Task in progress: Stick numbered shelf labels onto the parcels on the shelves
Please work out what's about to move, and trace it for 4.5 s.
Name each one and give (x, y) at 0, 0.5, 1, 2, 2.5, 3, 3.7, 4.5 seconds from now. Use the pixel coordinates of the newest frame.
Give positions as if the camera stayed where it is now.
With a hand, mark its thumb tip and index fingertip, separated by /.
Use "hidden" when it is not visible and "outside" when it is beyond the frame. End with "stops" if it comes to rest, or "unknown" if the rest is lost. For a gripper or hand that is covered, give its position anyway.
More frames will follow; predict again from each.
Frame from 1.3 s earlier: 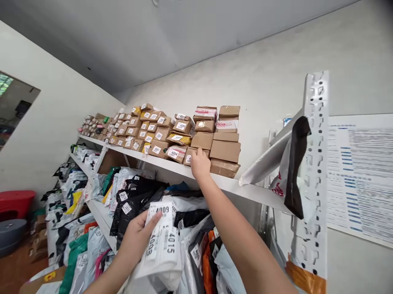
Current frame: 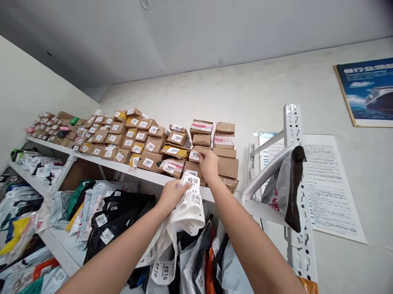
long strip of numbered labels: (186, 212) (179, 213) (187, 199) (178, 208) (182, 206) (182, 220) (177, 226) (165, 257)
number label 4010: (192, 180) (180, 180) (186, 170) (201, 139) stops
number label 4011: hidden hidden hidden (185, 181) (185, 177) (198, 127) stops
number label 4012: hidden hidden hidden (190, 193) (191, 194) (192, 195) (193, 196) (175, 229)
left hand: (194, 183)/(187, 190) (184, 183)/(183, 184) (190, 174)/(186, 176) (183, 187)/(178, 189) (186, 177)/(184, 180) (185, 194)/(174, 202) (177, 198)/(174, 212) (172, 224)/(169, 235)
right hand: (199, 156)/(195, 154) (187, 172)/(186, 169) (190, 166)/(189, 167) (184, 176)/(185, 175) (187, 176)/(188, 175) (205, 126)/(202, 123) (183, 196)/(186, 190) (193, 137)/(202, 129)

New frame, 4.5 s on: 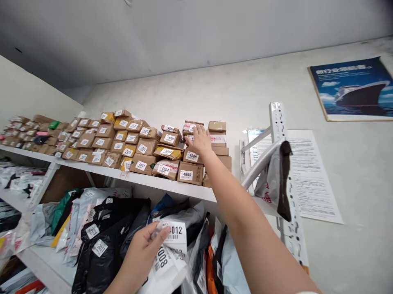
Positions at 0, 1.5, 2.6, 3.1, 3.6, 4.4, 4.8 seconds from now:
long strip of numbered labels: (166, 263) (165, 264) (207, 252) (213, 232) (208, 226) (208, 236) (205, 229)
number label 4012: (174, 232) (177, 223) (217, 180) (220, 182) stops
number label 4013: hidden hidden (208, 216) (216, 196) (217, 167) stops
number label 4014: hidden hidden (223, 239) (223, 215) (225, 198) (217, 202) (214, 192)
left hand: (170, 227)/(168, 240) (170, 214)/(171, 221) (211, 214)/(209, 225) (214, 191)/(210, 202) (213, 197)/(202, 206) (214, 204)/(207, 191) (206, 183)/(204, 192)
right hand: (187, 137)/(195, 129) (182, 221)/(174, 212) (219, 183)/(213, 180) (218, 195)/(217, 192) (220, 165)/(218, 157) (209, 200)/(211, 197) (208, 188)/(209, 186)

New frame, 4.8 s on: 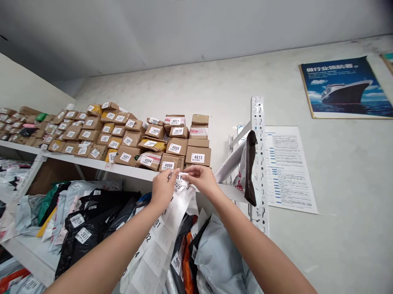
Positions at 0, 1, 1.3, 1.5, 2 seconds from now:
long strip of numbered labels: (174, 212) (176, 217) (175, 221) (175, 223) (170, 219)
number label 4014: (181, 177) (198, 142) stops
left hand: (180, 170)/(179, 180) (182, 185)/(167, 195) (182, 188)/(167, 198) (182, 189)/(168, 199) (179, 187)/(172, 194)
right hand: (181, 175)/(184, 174) (202, 139)/(200, 139) (199, 141)/(199, 134) (194, 143)/(193, 141) (179, 181)/(181, 180)

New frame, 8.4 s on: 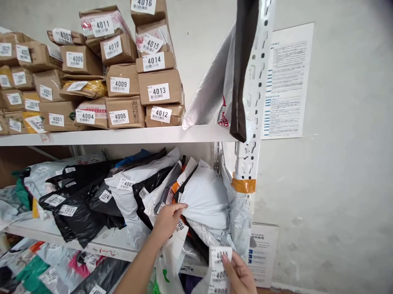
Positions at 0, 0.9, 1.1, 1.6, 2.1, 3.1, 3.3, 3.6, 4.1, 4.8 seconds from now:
long strip of numbered labels: (219, 276) (188, 256) (190, 265) (211, 285) outside outside outside outside outside outside
number label 4015: (221, 256) (193, 203) (196, 205) (198, 204) (208, 205) hidden hidden hidden hidden hidden
number label 4007: (219, 275) (191, 217) (197, 231) (209, 264) outside outside outside (169, 289) hidden hidden
left hand: (182, 206)/(189, 204) (188, 199)/(185, 202) (189, 201)/(185, 200) (203, 214)/(184, 204) outside outside outside (154, 287)/(159, 270) (155, 285)/(149, 264) (156, 283)/(148, 265)
right hand: (218, 248)/(214, 245) (195, 207)/(195, 218) (195, 214)/(195, 218) (206, 264)/(214, 273) outside outside outside (169, 290)/(166, 288) (186, 292)/(185, 289) (186, 293)/(185, 288)

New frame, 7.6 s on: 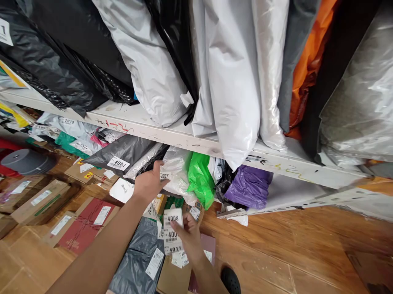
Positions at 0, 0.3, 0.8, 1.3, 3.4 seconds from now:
long strip of numbered labels: (173, 235) (193, 218) (189, 212) (188, 211) (196, 200)
left hand: (163, 175)/(159, 166) (175, 179)/(169, 173) (196, 181)/(198, 174) (192, 175)/(192, 176) (207, 159)/(199, 152)
right hand: (173, 218)/(178, 221) (202, 200)/(199, 197) (199, 183)/(197, 187) unknown

